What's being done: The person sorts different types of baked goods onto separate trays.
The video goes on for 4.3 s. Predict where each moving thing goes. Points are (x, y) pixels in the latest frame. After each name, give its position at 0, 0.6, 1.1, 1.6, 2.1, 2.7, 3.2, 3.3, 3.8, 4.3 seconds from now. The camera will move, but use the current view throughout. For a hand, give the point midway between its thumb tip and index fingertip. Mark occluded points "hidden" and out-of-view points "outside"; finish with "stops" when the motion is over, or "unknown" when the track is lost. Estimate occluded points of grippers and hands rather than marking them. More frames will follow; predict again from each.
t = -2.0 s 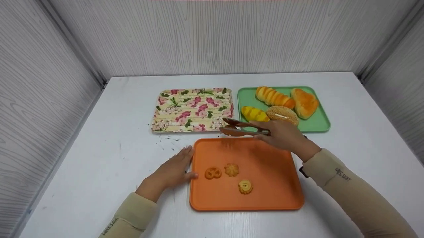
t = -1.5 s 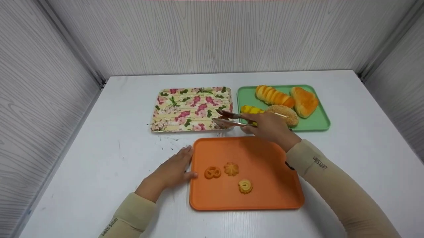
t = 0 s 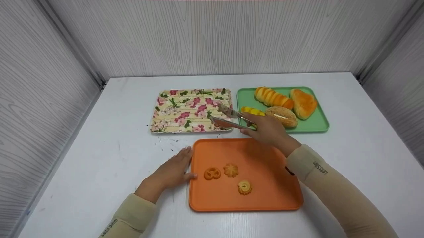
metal tongs: (233, 118) (238, 136) (245, 155) (254, 170) (261, 179) (262, 183) (262, 180) (261, 178) (250, 154) (237, 131)
round swirl cookie: (244, 187) (244, 187) (244, 187) (244, 187) (244, 187) (244, 186) (243, 182) (242, 180) (231, 156) (221, 130)
right hand: (237, 119) (240, 135) (246, 153) (257, 167) (264, 175) (267, 179) (266, 176) (265, 174) (255, 152) (240, 130)

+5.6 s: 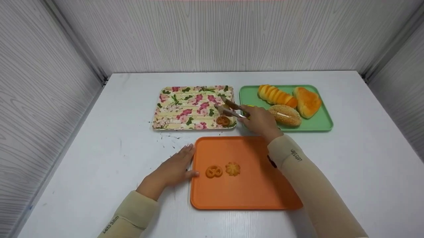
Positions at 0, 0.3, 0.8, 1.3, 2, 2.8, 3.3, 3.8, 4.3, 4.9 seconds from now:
metal tongs: (233, 109) (233, 110) (234, 104) (238, 115) (246, 139) (249, 164) (250, 166) (248, 161) (248, 159) (248, 152)
flower-shaped cookie: (233, 169) (233, 169) (233, 169) (233, 169) (233, 169) (233, 169) (233, 168) (232, 163) (232, 161) (232, 154)
right hand: (235, 109) (235, 109) (237, 104) (242, 116) (249, 139) (252, 161) (253, 164) (253, 159) (251, 157) (253, 151)

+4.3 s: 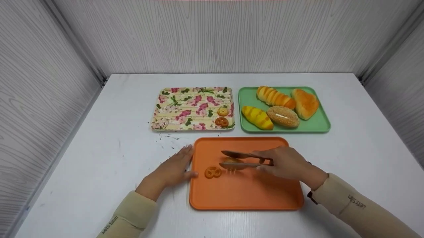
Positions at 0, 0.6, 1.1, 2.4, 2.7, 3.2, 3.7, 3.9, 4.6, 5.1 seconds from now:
metal tongs: (246, 160) (246, 153) (237, 134) (218, 120) (218, 120) (218, 117) (222, 128) (223, 136) (227, 162) (228, 166)
flower-shaped cookie: (231, 162) (230, 155) (221, 133) hidden hidden (207, 124) stops
right hand: (250, 158) (251, 152) (240, 133) (221, 120) (221, 119) (221, 116) (226, 128) (227, 135) (230, 159) (232, 163)

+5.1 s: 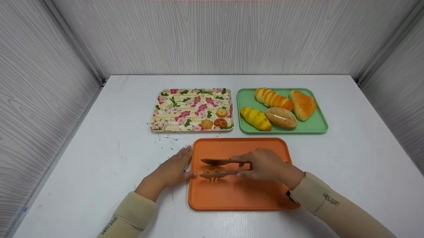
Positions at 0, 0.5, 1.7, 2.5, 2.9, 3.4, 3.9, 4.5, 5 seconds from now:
metal tongs: (227, 167) (227, 168) (223, 120) (219, 113) (219, 113) (220, 110) (226, 110) (245, 115) (265, 119)
golden pretzel-shaped cookie: (211, 172) (212, 171) (211, 119) (208, 112) stops
right hand: (231, 163) (230, 163) (225, 120) (221, 112) (221, 113) (224, 111) (229, 111) (248, 117) (269, 121)

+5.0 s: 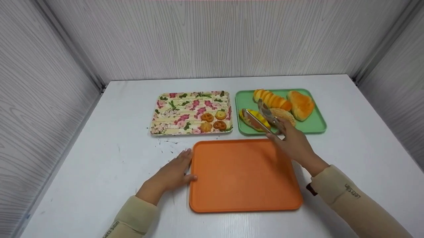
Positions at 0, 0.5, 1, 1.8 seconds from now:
metal tongs: (264, 120) (284, 122) (294, 126) (313, 142)
right hand: (268, 122) (289, 125) (298, 129) (316, 145)

